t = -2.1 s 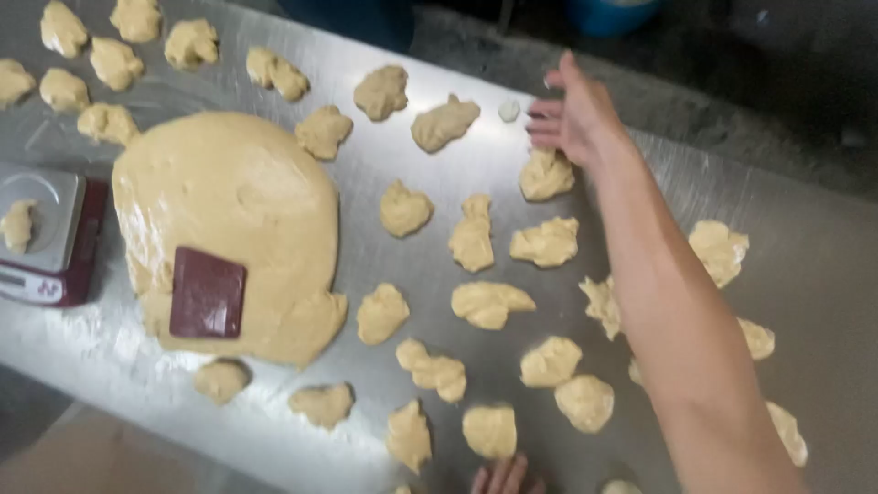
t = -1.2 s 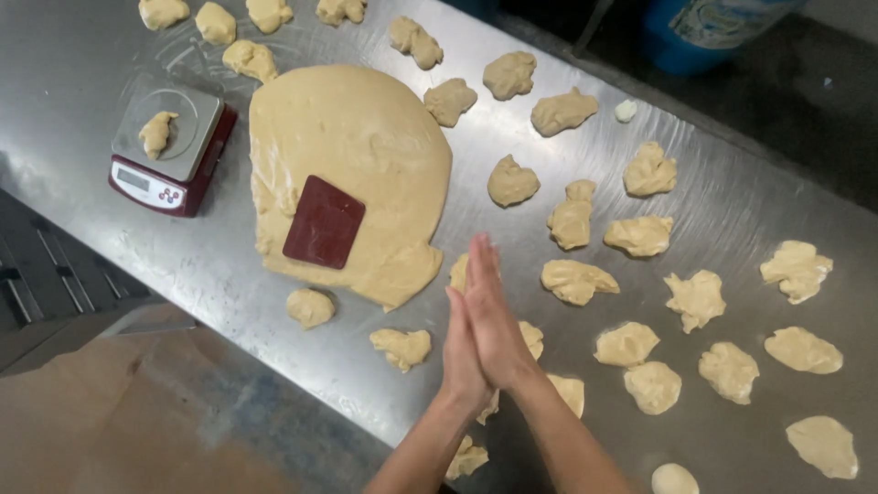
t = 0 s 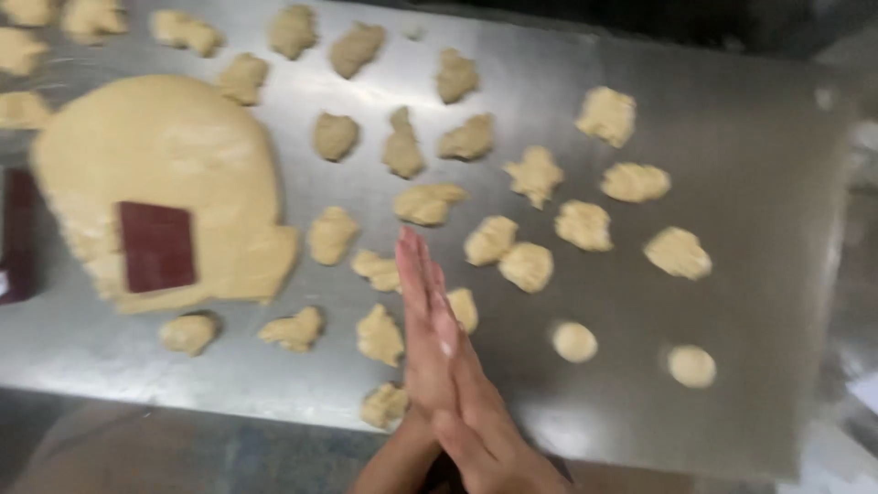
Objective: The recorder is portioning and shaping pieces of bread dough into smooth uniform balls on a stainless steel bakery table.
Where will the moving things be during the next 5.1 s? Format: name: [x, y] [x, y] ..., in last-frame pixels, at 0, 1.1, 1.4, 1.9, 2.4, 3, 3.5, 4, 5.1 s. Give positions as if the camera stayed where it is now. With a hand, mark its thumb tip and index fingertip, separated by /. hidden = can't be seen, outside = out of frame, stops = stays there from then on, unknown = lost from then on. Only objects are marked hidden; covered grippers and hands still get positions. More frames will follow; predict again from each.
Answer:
dough ball: [691, 365] [695, 337] [686, 332] [685, 370] [705, 337] [721, 358] [712, 399] outside hidden
left hand: [442, 301]/[412, 236] [611, 343]/[598, 321] [604, 349]/[600, 323] [585, 360]/[591, 336] [621, 334]/[617, 320] [662, 288]/[657, 254] [831, 125]/[801, 78] [841, 122]/[837, 135] [281, 234]/[204, 253]
right hand: [449, 410]/[452, 306] [653, 326]/[666, 324] [657, 322]/[669, 323] [663, 362]/[671, 361] [675, 320]/[687, 316] [669, 379]/[738, 349] [684, 403]/[693, 385] [859, 240]/[869, 216] [680, 349]/[702, 329]

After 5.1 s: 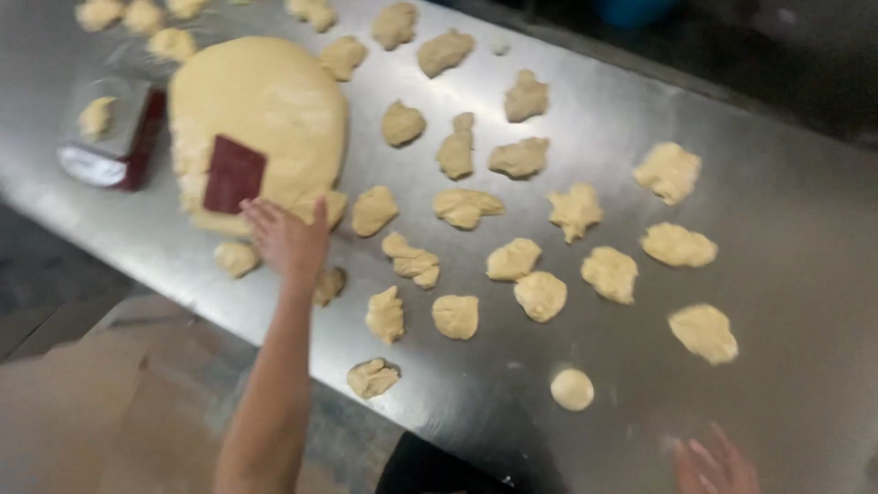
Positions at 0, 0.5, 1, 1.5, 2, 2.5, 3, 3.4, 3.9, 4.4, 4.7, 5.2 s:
dough ball: [572, 390] [553, 379] outside outside outside stops
dough piece: [609, 273] [609, 273] [609, 273] [609, 273] [615, 348] [547, 397] [554, 391] [559, 386] [566, 380] [592, 358] [607, 345] [609, 358]
dough piece: [704, 332] [704, 332] [704, 332] [704, 332] [695, 380] [659, 435] [680, 393] [685, 418] [690, 451] [700, 410] [708, 422] [688, 414]
left hand: [322, 201]/[256, 200] [314, 225]/[270, 207] [548, 408]/[556, 363] [607, 352]/[597, 313] [606, 358]/[606, 338] [547, 413]/[573, 382] [633, 402]/[634, 367] [648, 408]/[657, 376] [575, 408]/[582, 384] [636, 393]/[647, 362] [631, 379]/[632, 344] [639, 391]/[652, 365]
right hand: [674, 427]/[707, 415] [537, 387]/[560, 360] outside outside [688, 385]/[689, 365] [639, 435]/[664, 423] [672, 369]/[698, 378] [677, 367]/[695, 367] [689, 422]/[704, 421] [675, 394]/[695, 398] [678, 401]/[705, 402] [671, 412]/[677, 405]

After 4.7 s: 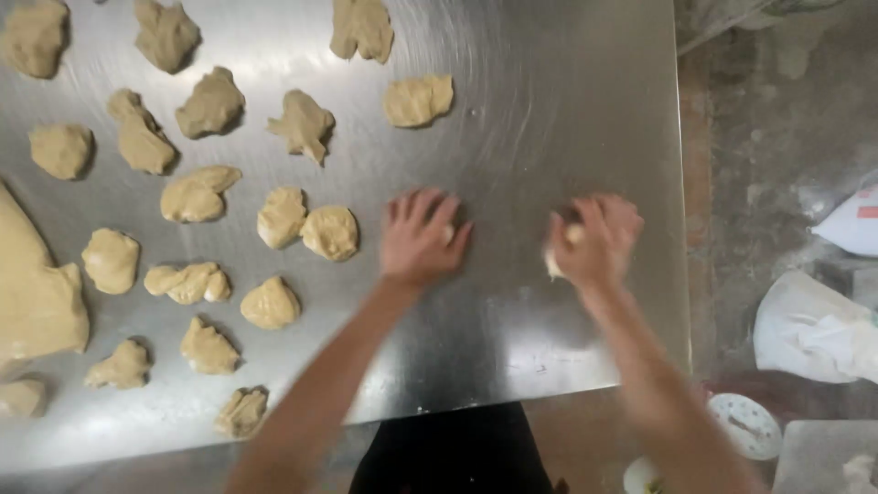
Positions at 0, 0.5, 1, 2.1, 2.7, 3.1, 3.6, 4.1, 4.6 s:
dough piece: [443, 235] [444, 248] [444, 225] hidden [442, 254] [442, 254] [442, 254] [610, 72] outside
dough piece: [567, 247] [539, 254] [576, 241] [544, 260] [564, 263] stops
left hand: [475, 254]/[461, 221] [480, 263]/[478, 231] [464, 219]/[457, 191] [469, 239]/[461, 219] [391, 320]/[372, 289] [385, 329]/[372, 297] [386, 321]/[376, 293] stops
right hand: [534, 245]/[558, 231] [524, 262]/[529, 251] [575, 208]/[585, 211] [534, 240]/[548, 229] [628, 41]/outside outside [526, 128]/[543, 72] [590, 84]/[631, 35] outside

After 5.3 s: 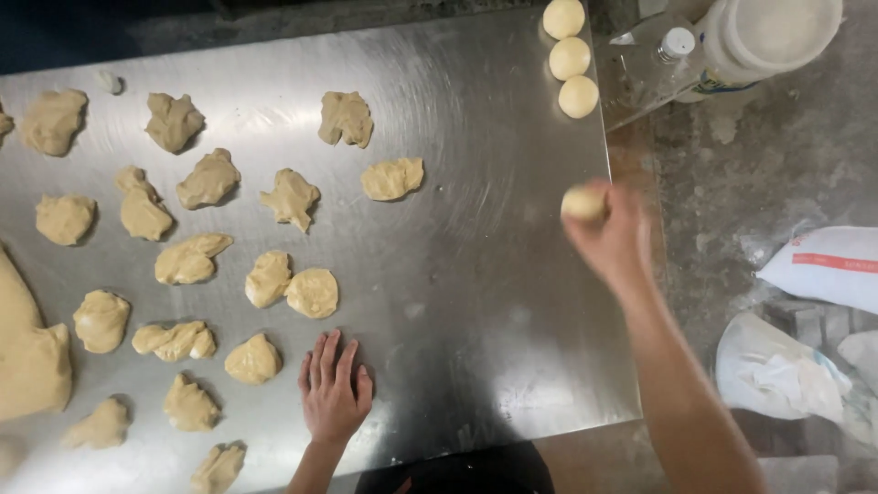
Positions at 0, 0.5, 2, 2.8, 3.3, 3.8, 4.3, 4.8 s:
dough piece: [583, 204] [584, 131] [576, 149] stops
dough piece: [392, 178] [392, 178] [517, 315] [504, 331] [497, 342] [518, 297] [514, 310] [511, 323]
dough piece: [311, 292] [311, 292] [355, 337] [372, 343] [383, 346] [379, 307] [405, 320] [377, 341]
left hand: [361, 370]/[352, 343] [361, 366]/[355, 341] [379, 326]/[365, 293] [421, 312]/[409, 293] [396, 360]/[396, 329] [408, 338]/[403, 318] [446, 331]/[446, 311] [395, 356]/[401, 336]
right hand: [568, 220]/[591, 190] [540, 151]/[598, 116] [501, 317]/[524, 305] [462, 285]/[481, 286] [484, 351]/[494, 342] [488, 325]/[508, 304] [463, 324]/[469, 315] [499, 331]/[514, 307]

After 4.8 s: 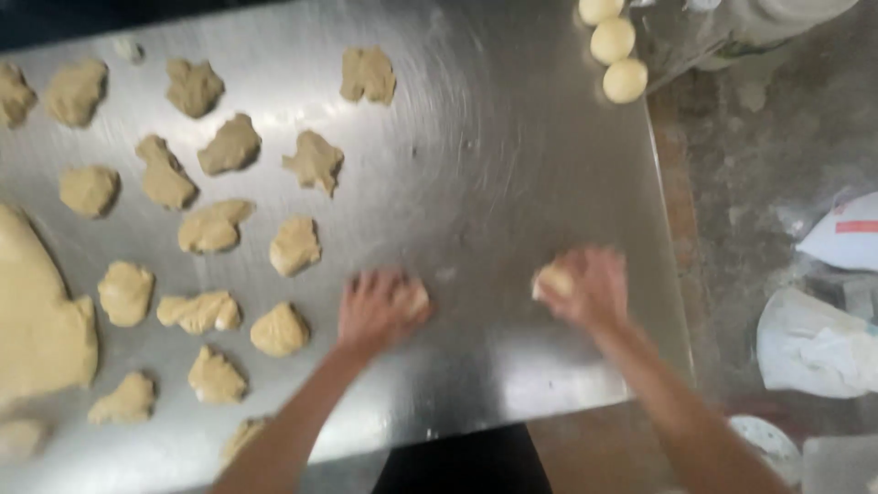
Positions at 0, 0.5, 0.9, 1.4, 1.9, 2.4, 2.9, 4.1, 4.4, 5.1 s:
dough piece: [554, 281] [538, 242] [547, 264] [557, 292] [559, 248] [556, 257] [553, 268] [658, 109] stops
dough piece: [413, 298] [414, 298] [416, 299] [417, 299] [419, 294] [420, 289] [421, 284] [416, 288] [547, 232] [661, 141]
left hand: [433, 312]/[438, 292] [481, 256]/[469, 228] [487, 278]/[485, 246] [428, 318]/[428, 294] [454, 272]/[444, 244] [488, 274]/[479, 245] [408, 321]/[377, 283] [390, 328]/[367, 298] stops
right hand: [542, 289]/[558, 262] [516, 230]/[536, 215] [501, 263]/[512, 247] [547, 287]/[555, 275] [530, 242]/[542, 234] [499, 254]/[513, 238] [535, 276]/[552, 246] [405, 318]/[417, 253] [526, 245]/[546, 216] [626, 146]/[675, 119]

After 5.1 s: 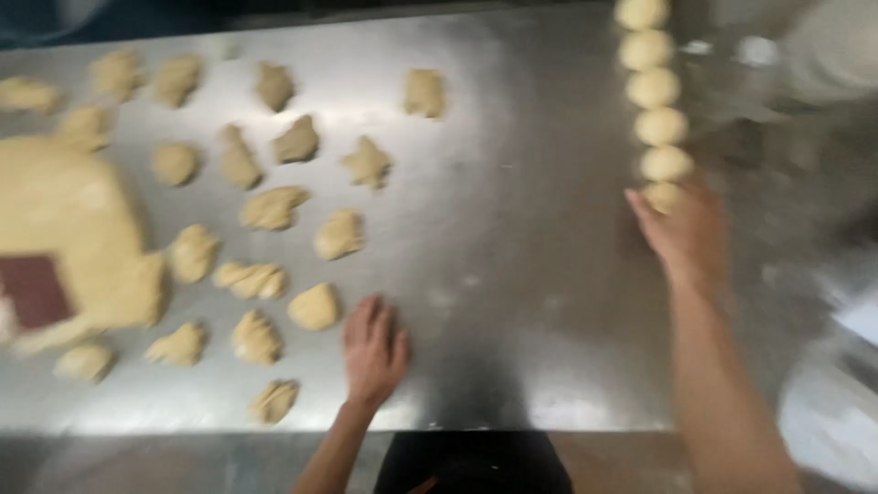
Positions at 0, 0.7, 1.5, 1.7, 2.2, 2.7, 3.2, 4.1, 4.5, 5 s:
dough piece: [338, 235] [441, 323] [515, 288] [537, 278] [537, 302] [538, 325] [552, 285] [538, 306] [532, 315] [557, 302]
dough piece: [314, 307] [352, 369] [396, 335] [410, 324] [434, 305] [416, 320] [420, 286] [433, 297] [439, 302] [424, 280]
left hand: [398, 334]/[385, 305] [368, 393]/[345, 353] [448, 324]/[434, 298] [447, 285]/[429, 258] [470, 342]/[469, 309] [430, 338]/[423, 313] [437, 298]/[426, 267] [454, 332]/[462, 303] [440, 330]/[452, 312] [440, 279]/[431, 253]
right hand: [632, 198]/[679, 179] [436, 345]/[447, 314] [473, 312]/[490, 290] [517, 263]/[542, 250] [482, 317]/[487, 304] [522, 329]/[534, 314] [530, 277]/[552, 265] [497, 317]/[504, 310] [514, 332]/[519, 323] [547, 289]/[563, 274]

